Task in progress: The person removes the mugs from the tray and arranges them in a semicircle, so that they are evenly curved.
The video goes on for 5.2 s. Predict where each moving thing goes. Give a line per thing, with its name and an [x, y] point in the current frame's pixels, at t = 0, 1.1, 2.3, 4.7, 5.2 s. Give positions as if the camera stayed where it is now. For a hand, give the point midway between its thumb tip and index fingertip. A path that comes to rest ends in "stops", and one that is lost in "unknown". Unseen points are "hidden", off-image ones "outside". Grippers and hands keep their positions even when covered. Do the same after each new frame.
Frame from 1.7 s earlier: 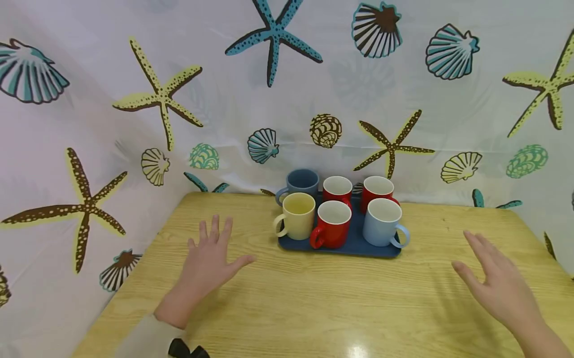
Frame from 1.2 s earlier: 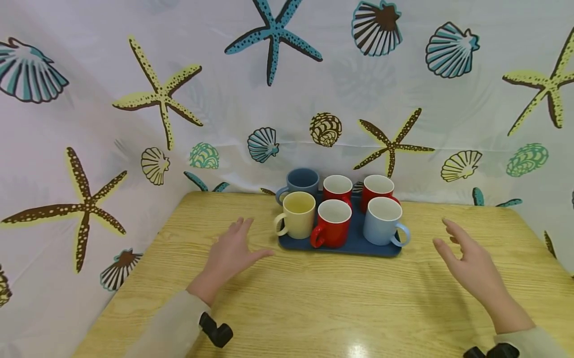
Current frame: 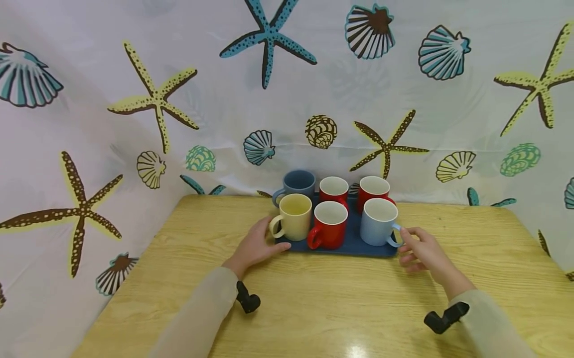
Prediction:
light blue mug: [378, 222] [378, 221] [387, 240] hidden hidden
right hand: [374, 224] [371, 226] [385, 247] unknown

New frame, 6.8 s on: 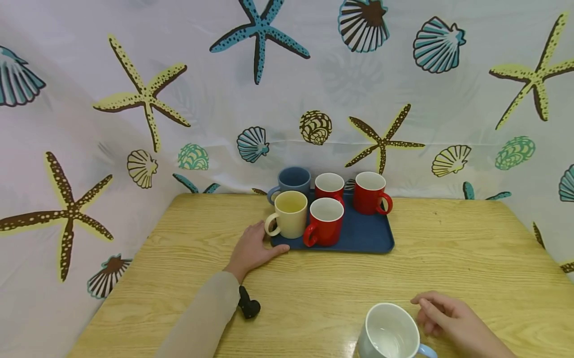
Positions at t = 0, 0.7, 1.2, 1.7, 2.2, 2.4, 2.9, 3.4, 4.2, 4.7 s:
right hand: [388, 289] [379, 265] [374, 246] [371, 230] [371, 209] [370, 206] [365, 201] stops

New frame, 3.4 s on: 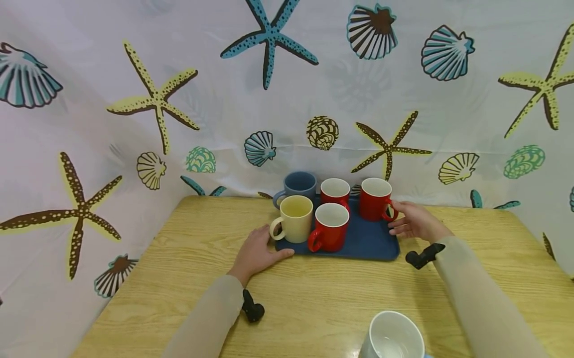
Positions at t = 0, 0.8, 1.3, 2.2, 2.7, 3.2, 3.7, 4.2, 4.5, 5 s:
red mug with white interior: [375, 199] [375, 200] [375, 205] [383, 213] [384, 220] [382, 232] [380, 245] [377, 264] [375, 274] [371, 286]
right hand: [368, 201] [365, 203] [368, 203] [378, 214] [381, 220] [382, 230] [383, 243] [383, 260] [383, 268] [380, 276]

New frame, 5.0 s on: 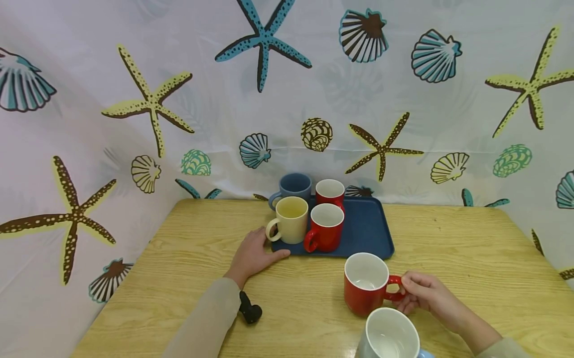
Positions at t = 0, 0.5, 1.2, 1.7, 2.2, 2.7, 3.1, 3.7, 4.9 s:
red mug with white interior: [366, 284] [362, 293] [359, 301] stops
right hand: [375, 275] [373, 284] [371, 290] [369, 291] [372, 281] [371, 266] [364, 250] [355, 233] [338, 211]

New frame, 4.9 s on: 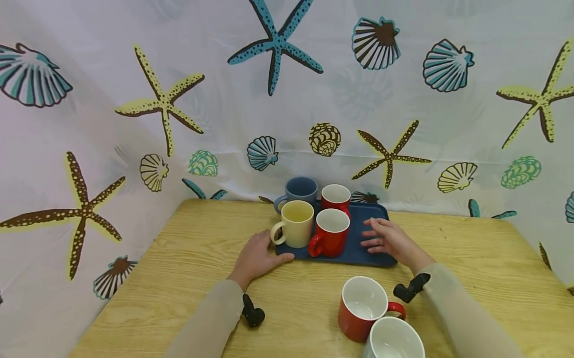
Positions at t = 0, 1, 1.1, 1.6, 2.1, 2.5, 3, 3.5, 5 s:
red mug with white interior: [335, 199] [335, 199] [335, 199] [336, 200] [336, 200] [342, 205] [351, 210] [362, 214] [369, 240]
right hand: [344, 216] [328, 210] [327, 210] [324, 209] [324, 210] [334, 212] [342, 215] [353, 219] [368, 245]

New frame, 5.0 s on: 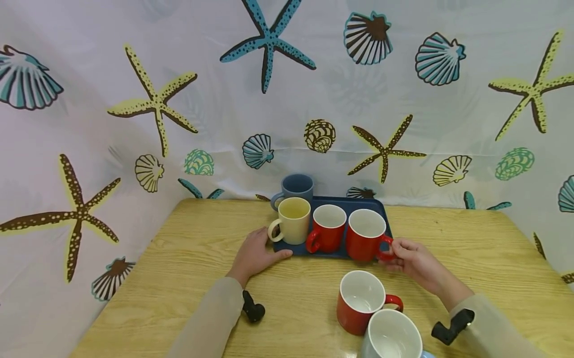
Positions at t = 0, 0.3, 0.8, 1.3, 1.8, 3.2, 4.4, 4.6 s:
red mug with white interior: [365, 235] [359, 240] [345, 251] [337, 262] [332, 268] stops
right hand: [364, 240] [362, 245] [353, 251] [346, 258] [340, 260] [348, 254] [362, 232] [359, 236]

